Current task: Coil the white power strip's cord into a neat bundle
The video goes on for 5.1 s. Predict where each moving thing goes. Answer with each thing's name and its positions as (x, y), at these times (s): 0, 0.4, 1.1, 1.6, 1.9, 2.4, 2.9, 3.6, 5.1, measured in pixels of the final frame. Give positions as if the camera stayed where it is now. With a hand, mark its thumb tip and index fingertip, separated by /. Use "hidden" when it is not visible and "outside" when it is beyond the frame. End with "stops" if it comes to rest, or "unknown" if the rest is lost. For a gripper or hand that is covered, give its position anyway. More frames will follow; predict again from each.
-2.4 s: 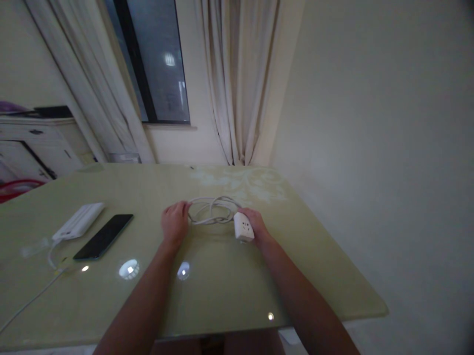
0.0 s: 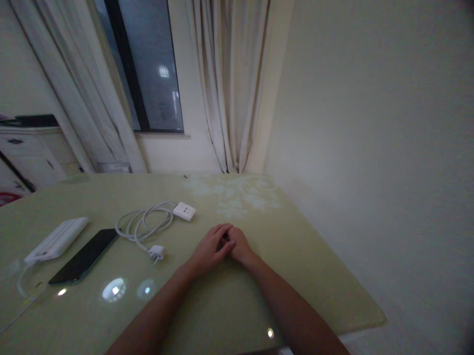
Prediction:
white power strip with cord: (184, 211) (184, 211) (184, 211) (196, 209) (231, 222) (228, 223) (224, 219) (208, 203) (247, 211)
left hand: (233, 242)/(234, 226) (233, 243)/(234, 226) (204, 221)/(202, 210) (166, 220)/(163, 224) (197, 220)/(200, 222) (209, 225)/(210, 228) (217, 234)/(219, 232) (206, 223)/(208, 215) (199, 225)/(198, 225)
right hand: (220, 237)/(219, 240) (220, 239)/(218, 240) (219, 235)/(217, 237) (219, 235)/(216, 228) (227, 232)/(236, 212) (220, 230)/(227, 222) (235, 219)/(233, 219) (233, 216)/(240, 230) (256, 204)/(254, 210)

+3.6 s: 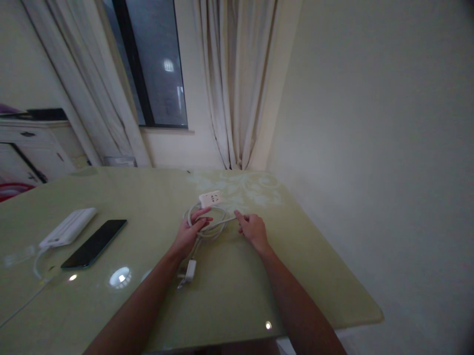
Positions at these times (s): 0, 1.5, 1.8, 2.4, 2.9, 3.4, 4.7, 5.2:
white power strip with cord: (210, 198) (248, 208) (246, 208) (260, 203) (236, 207) (223, 218) (206, 212) (211, 214)
left hand: (208, 218)/(209, 210) (201, 220)/(200, 219) (202, 217)/(205, 214) (212, 237)/(213, 237) (211, 224)/(210, 224) (208, 218)/(209, 221) (201, 216)/(198, 213) (200, 217)/(202, 203)
right hand: (234, 212)/(241, 225) (257, 201)/(255, 207) (255, 201)/(253, 208) (266, 200)/(266, 202) (243, 207)/(245, 197) (226, 219)/(228, 207) (233, 213)/(231, 222) (242, 207)/(243, 218)

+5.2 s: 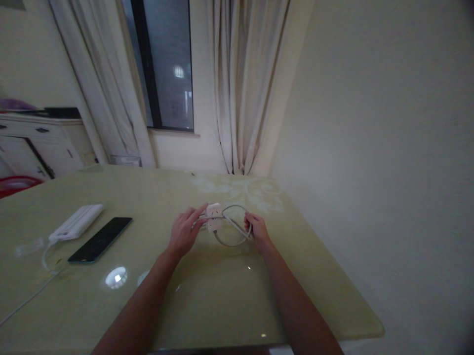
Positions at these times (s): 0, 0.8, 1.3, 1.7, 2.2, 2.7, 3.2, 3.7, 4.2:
white power strip with cord: (215, 216) (222, 231) (227, 234) (230, 228) (237, 231) (236, 231) (230, 228) (233, 231) (242, 231)
left hand: (204, 218)/(206, 205) (211, 223)/(212, 224) (212, 229)/(204, 240) (211, 228)/(205, 236) (205, 232)/(207, 217) (197, 214)/(195, 216) (229, 252)/(218, 252) (207, 227)/(202, 232) (196, 222)/(200, 218)
right hand: (245, 211)/(245, 222) (258, 215)/(252, 204) (277, 215)/(266, 206) (266, 213)/(267, 198) (274, 211)/(275, 199) (282, 214)/(275, 208) (265, 210)/(266, 215) (270, 208)/(267, 198) (275, 208)/(275, 208)

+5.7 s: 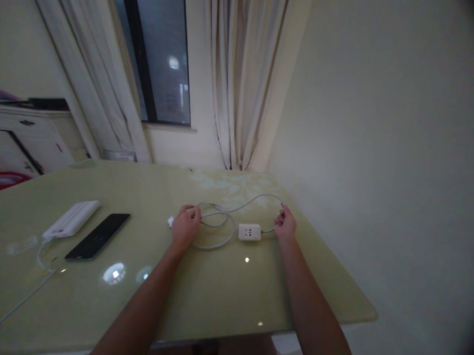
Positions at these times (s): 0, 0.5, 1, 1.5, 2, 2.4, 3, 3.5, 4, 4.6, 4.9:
left hand: (198, 208)/(200, 217) (199, 210)/(194, 199) (213, 217)/(211, 198) (209, 214)/(204, 207) (216, 216)/(212, 210) (207, 211)/(205, 205) (213, 218)/(208, 198) (193, 221)/(192, 208) (224, 237)/(231, 237) (169, 209)/(168, 205) (184, 216)/(178, 205)
right hand: (285, 203)/(282, 207) (274, 211)/(273, 206) (222, 226)/(219, 223) (248, 205)/(250, 206) (253, 205)/(255, 205) (221, 228)/(216, 225) (239, 206)/(236, 214) (299, 203)/(289, 198) (254, 201)/(243, 215) (260, 217)/(271, 208) (246, 253)/(245, 228)

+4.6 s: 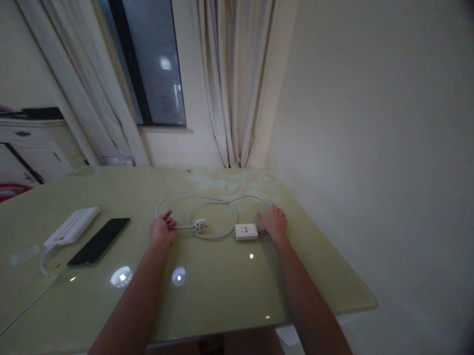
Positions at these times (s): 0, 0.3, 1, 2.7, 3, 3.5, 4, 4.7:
white power strip with cord: (246, 232) (247, 234) (335, 188) outside (287, 160) (218, 217) (177, 206) (199, 190)
left hand: (167, 211)/(166, 208) (182, 216)/(176, 207) (184, 238)/(186, 230) (130, 186)/(126, 173) (199, 224)/(207, 215) (206, 218)/(211, 212) (175, 202)/(185, 200) (195, 209)/(193, 198)
right hand: (259, 212)/(269, 204) (245, 249)/(243, 225) (326, 191)/(330, 191) (365, 31)/outside (274, 166)/(277, 145) (217, 222)/(220, 219) (218, 227)/(220, 227) (215, 230)/(222, 231)

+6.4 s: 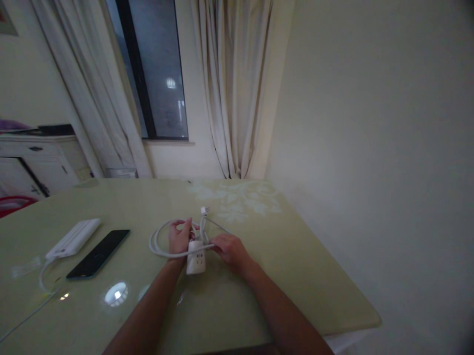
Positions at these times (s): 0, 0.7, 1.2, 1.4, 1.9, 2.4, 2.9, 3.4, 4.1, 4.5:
white power strip with cord: (196, 257) (203, 257) (175, 246) (155, 210) (198, 200) (181, 197) (159, 206) (159, 203) (193, 208) (186, 213)
left hand: (195, 217)/(185, 223) (213, 240)/(214, 217) (201, 226)/(202, 226) (185, 219)/(194, 221) (208, 226)/(213, 230) (195, 219)/(203, 222) (167, 214)/(164, 229) (159, 215)/(154, 228) (196, 223)/(197, 226) (200, 220)/(192, 232)
right hand: (209, 248)/(208, 248) (225, 226)/(221, 231) (221, 228)/(223, 237) (221, 236)/(220, 245) (207, 248)/(204, 247) (203, 248)/(207, 254) (231, 224)/(227, 221) (266, 212)/(265, 205) (239, 221)/(234, 217) (236, 220)/(226, 228)

